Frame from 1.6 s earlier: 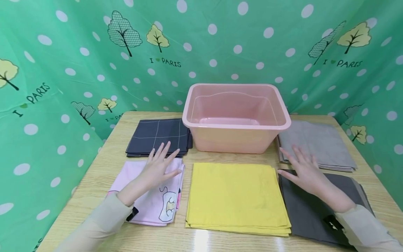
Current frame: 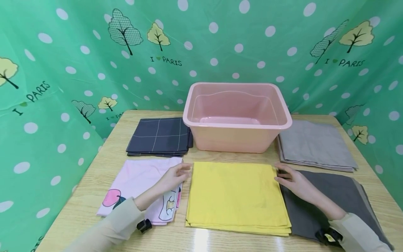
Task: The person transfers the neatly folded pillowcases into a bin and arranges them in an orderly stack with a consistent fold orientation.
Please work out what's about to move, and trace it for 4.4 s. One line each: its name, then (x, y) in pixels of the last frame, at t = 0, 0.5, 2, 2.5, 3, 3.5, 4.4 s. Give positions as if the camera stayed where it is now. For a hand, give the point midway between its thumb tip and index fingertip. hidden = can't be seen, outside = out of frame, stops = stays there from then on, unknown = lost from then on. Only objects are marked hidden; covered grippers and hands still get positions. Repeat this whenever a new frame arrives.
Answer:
yellow folded pillowcase: (236, 197) (236, 197) (238, 196) (237, 191) (236, 184) (236, 180) (238, 171)
left hand: (187, 171) (189, 173) (194, 176) (192, 172) (190, 166) (188, 161) (185, 154)
right hand: (274, 171) (273, 172) (271, 172) (270, 167) (271, 161) (273, 157) (282, 149)

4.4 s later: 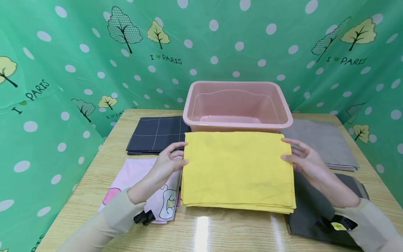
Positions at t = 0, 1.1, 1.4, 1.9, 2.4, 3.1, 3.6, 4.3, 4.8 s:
yellow folded pillowcase: (238, 170) (239, 150) (238, 144) (239, 135) (241, 123) (241, 108) (243, 101) (242, 96) (242, 97)
left hand: (185, 153) (184, 132) (184, 126) (186, 116) (188, 104) (190, 90) (192, 85) stops
right hand: (283, 148) (284, 125) (283, 119) (283, 107) (283, 96) (280, 83) (280, 77) (276, 75) (274, 76)

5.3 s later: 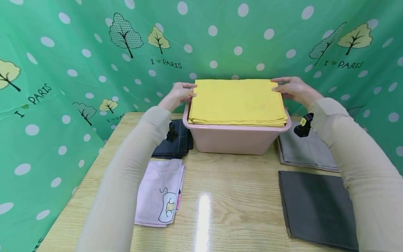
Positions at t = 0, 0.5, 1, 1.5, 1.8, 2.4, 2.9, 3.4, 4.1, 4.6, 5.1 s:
yellow folded pillowcase: (237, 103) (236, 104) (228, 122) stops
left hand: (194, 90) (195, 92) (192, 91) (200, 93) (208, 97) (221, 112) (234, 129) (245, 144) (263, 164) (273, 170) (277, 181)
right hand: (270, 84) (270, 87) (276, 88) (277, 91) (279, 96) (288, 110) (304, 123) (322, 141) (343, 171) (350, 179) (355, 183)

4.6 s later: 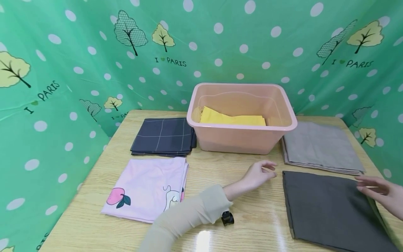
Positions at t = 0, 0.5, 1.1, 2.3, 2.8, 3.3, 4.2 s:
dark gray folded pillowcase: (334, 211) (334, 211) (334, 211) (333, 214) (333, 216) (330, 213) (319, 204)
left hand: (277, 171) (282, 181) (288, 188) (293, 199) (295, 201) (293, 199) (283, 190)
right hand: (357, 181) (362, 185) (363, 186) unknown

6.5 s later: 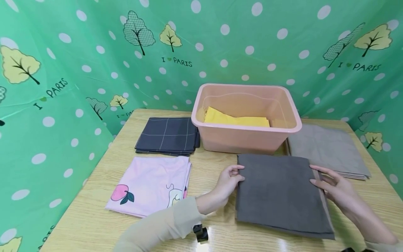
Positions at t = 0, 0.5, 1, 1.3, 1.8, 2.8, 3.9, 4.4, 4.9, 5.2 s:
dark gray folded pillowcase: (281, 193) (271, 190) (263, 188) (259, 186) (253, 184) (248, 180) (250, 165) (248, 154) (249, 145) (249, 141)
left hand: (243, 175) (234, 172) (227, 170) (222, 168) (216, 167) (207, 162) (206, 148) (206, 137) (207, 128) (208, 123)
right hand: (309, 171) (299, 169) (291, 167) (288, 165) (283, 163) (281, 161) (288, 147) (287, 136) (286, 126) (286, 121)

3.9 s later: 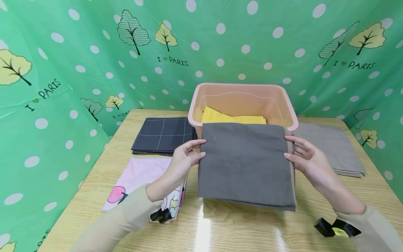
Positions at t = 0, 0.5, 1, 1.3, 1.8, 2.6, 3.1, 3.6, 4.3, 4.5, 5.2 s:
dark gray folded pillowcase: (247, 165) (245, 153) (246, 145) (246, 140) (246, 130) (245, 114) (245, 106) (245, 101) stops
left hand: (203, 148) (203, 137) (204, 128) (205, 123) (205, 113) (205, 98) (206, 91) (206, 87) (209, 88) stops
right hand: (284, 146) (283, 135) (283, 125) (282, 120) (280, 110) (277, 95) (275, 88) (273, 84) stops

